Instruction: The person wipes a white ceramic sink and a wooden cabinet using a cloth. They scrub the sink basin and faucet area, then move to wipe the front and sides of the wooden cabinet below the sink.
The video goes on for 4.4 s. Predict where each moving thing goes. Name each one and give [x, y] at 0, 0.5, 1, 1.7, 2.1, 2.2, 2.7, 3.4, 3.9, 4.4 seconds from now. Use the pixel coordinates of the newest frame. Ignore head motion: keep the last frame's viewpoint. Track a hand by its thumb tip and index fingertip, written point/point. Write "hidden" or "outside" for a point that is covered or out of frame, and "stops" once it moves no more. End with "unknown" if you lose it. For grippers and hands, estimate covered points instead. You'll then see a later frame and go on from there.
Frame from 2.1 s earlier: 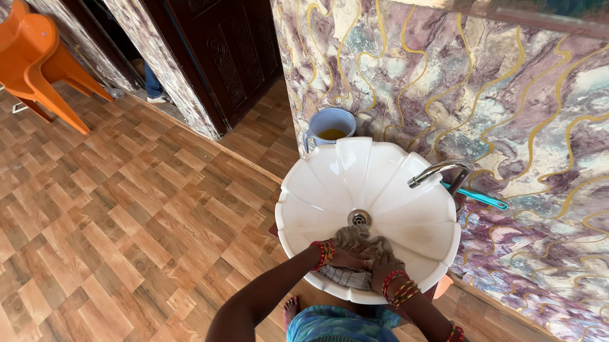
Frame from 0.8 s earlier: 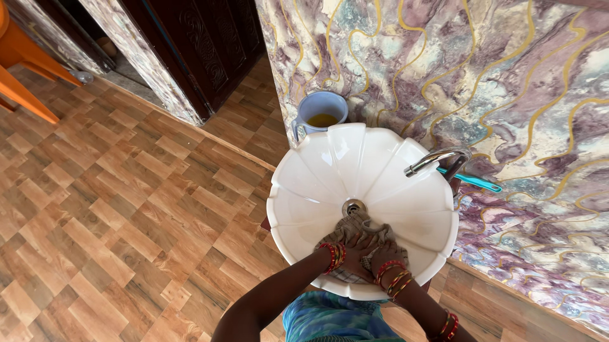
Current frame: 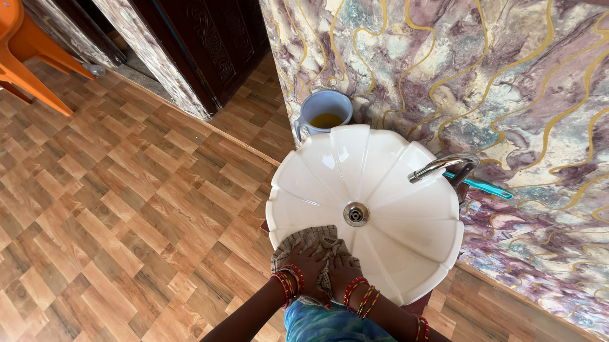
grey checked cloth: [314, 258] [325, 257] [365, 275] [405, 266] [418, 258] [420, 255] [427, 224] [417, 210] [397, 215] [367, 232]
left hand: [327, 312]/[324, 255] [336, 312]/[341, 262] [368, 324]/[376, 272] [429, 312]/[424, 253] [442, 298]/[438, 241] [446, 295]/[441, 237] [448, 259]/[443, 204] [437, 242]/[434, 197] [410, 252]/[406, 209] [386, 271]/[375, 226]
right hand: [333, 290]/[333, 255] [349, 288]/[346, 262] [388, 302]/[383, 277] [431, 284]/[432, 254] [444, 276]/[446, 244] [447, 271]/[448, 240] [450, 228]/[453, 201] [435, 211]/[439, 187] [406, 231]/[411, 205] [376, 254]/[379, 222]

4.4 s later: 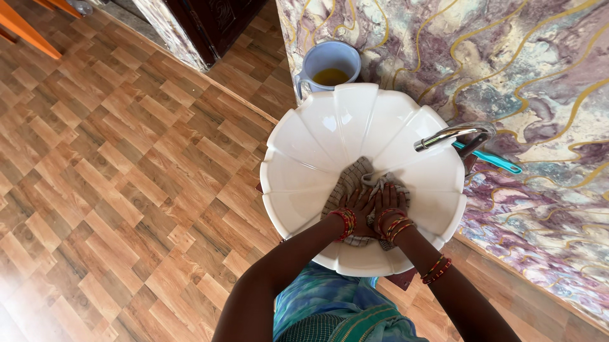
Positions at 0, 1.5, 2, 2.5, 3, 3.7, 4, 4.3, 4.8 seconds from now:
grey checked cloth: [366, 199] [297, 176] [330, 177] [361, 203] [339, 220] [288, 203] [278, 189] [290, 193] [324, 230]
left hand: [383, 239]/[376, 193] [309, 191]/[304, 162] [340, 206]/[346, 168] [371, 244]/[385, 207] [347, 250]/[358, 224] [299, 217]/[298, 196] [291, 206]/[289, 183] [297, 228]/[297, 198] [327, 281]/[343, 234]
right hand: [374, 221]/[380, 190] [321, 208]/[316, 179] [349, 219]/[349, 191] [375, 248]/[381, 223] [345, 255]/[356, 230] [302, 238]/[303, 203] [291, 222]/[292, 187] [305, 240]/[306, 204] [343, 278]/[344, 235]

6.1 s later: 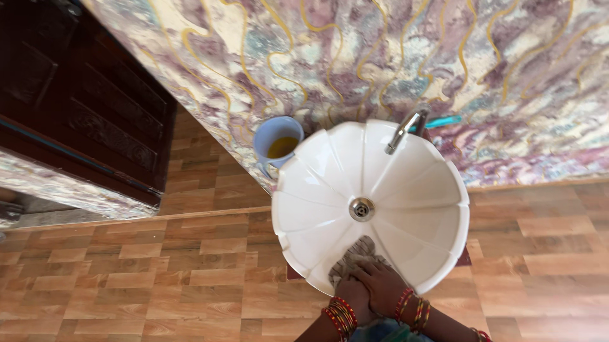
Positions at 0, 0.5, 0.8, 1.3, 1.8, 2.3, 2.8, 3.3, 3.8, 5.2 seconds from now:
grey checked cloth: [360, 268] [390, 272] [417, 268] [446, 233] [442, 210] [419, 181] [408, 180] [406, 204] [386, 192] [340, 176]
left hand: [383, 311]/[378, 283] [417, 312]/[413, 289] [442, 305]/[438, 288] [481, 264]/[472, 222] [480, 225]/[460, 181] [438, 192]/[419, 158] [430, 194]/[412, 164] [422, 220]/[404, 190] [405, 207]/[389, 175] [349, 189]/[343, 161]
right hand: [366, 293]/[352, 271] [410, 301]/[395, 274] [429, 291]/[413, 266] [464, 249]/[451, 232] [452, 205]/[437, 193] [420, 175]/[402, 156] [412, 174]/[407, 154] [402, 205]/[398, 184] [386, 192]/[385, 169] [354, 202]/[341, 168]

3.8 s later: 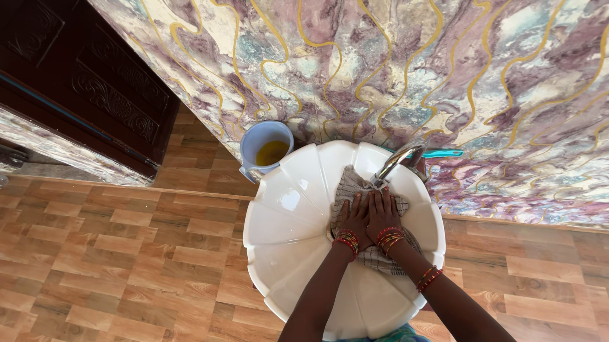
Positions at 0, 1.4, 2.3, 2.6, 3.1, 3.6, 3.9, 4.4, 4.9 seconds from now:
grey checked cloth: [369, 217] [326, 191] [305, 268] [279, 268] [279, 244] [291, 215] [304, 198] [315, 211] [324, 236]
left hand: [385, 236]/[376, 200] [332, 206]/[331, 177] [312, 284]/[307, 255] [283, 283]/[269, 251] [277, 248]/[260, 216] [294, 215]/[273, 182] [310, 204]/[294, 169] [323, 224]/[314, 188] [336, 253]/[328, 217]
right hand: [370, 215]/[374, 192] [336, 219]/[329, 183] [312, 288]/[296, 259] [294, 288]/[278, 251] [280, 252]/[275, 219] [296, 217]/[286, 188] [311, 196]/[305, 170] [327, 219]/[323, 191] [338, 255]/[335, 222]

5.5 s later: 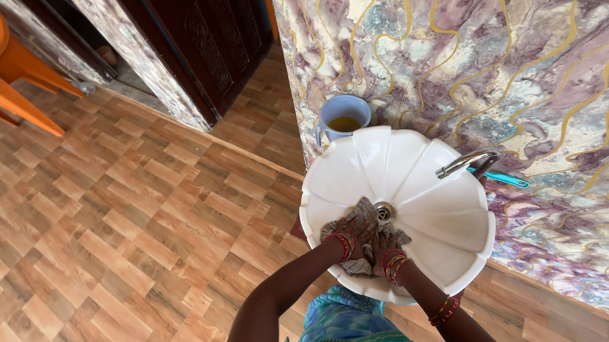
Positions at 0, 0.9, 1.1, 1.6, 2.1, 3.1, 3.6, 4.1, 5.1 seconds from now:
grey checked cloth: [364, 239] [370, 282] [372, 287] [349, 282] [326, 258] [400, 305] [430, 289] [449, 272] [464, 230]
left hand: [369, 259]/[373, 233] [386, 306]/[386, 272] [383, 319]/[385, 282] [344, 284]/[353, 275] [315, 270]/[326, 249] [409, 334]/[413, 295] [443, 304]/[443, 275] [464, 287]/[457, 250] [483, 238]/[468, 203]
right hand: [376, 267]/[375, 236] [390, 303]/[385, 276] [390, 302]/[389, 276] [360, 299]/[365, 279] [327, 280]/[332, 262] outside/[422, 310] [460, 324]/[457, 290] [482, 299]/[475, 266] [487, 239]/[485, 208]

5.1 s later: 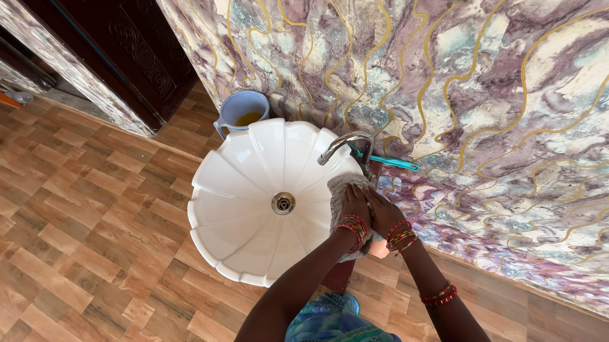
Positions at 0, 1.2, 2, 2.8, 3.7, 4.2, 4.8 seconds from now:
grey checked cloth: [350, 211] [339, 242] [339, 233] [346, 224] [349, 215] [346, 207] [347, 188]
left hand: [369, 217]/[354, 185] [348, 250]/[350, 222] [354, 254]/[342, 218] [368, 237]/[347, 198] [369, 220]/[350, 186] [373, 211]/[350, 175] [360, 183]/[345, 158]
right hand: [370, 218]/[366, 188] [346, 260]/[359, 233] [349, 239]/[348, 213] [356, 216]/[348, 195] [361, 209]/[356, 187] [362, 201]/[356, 176] [345, 174]/[349, 150]

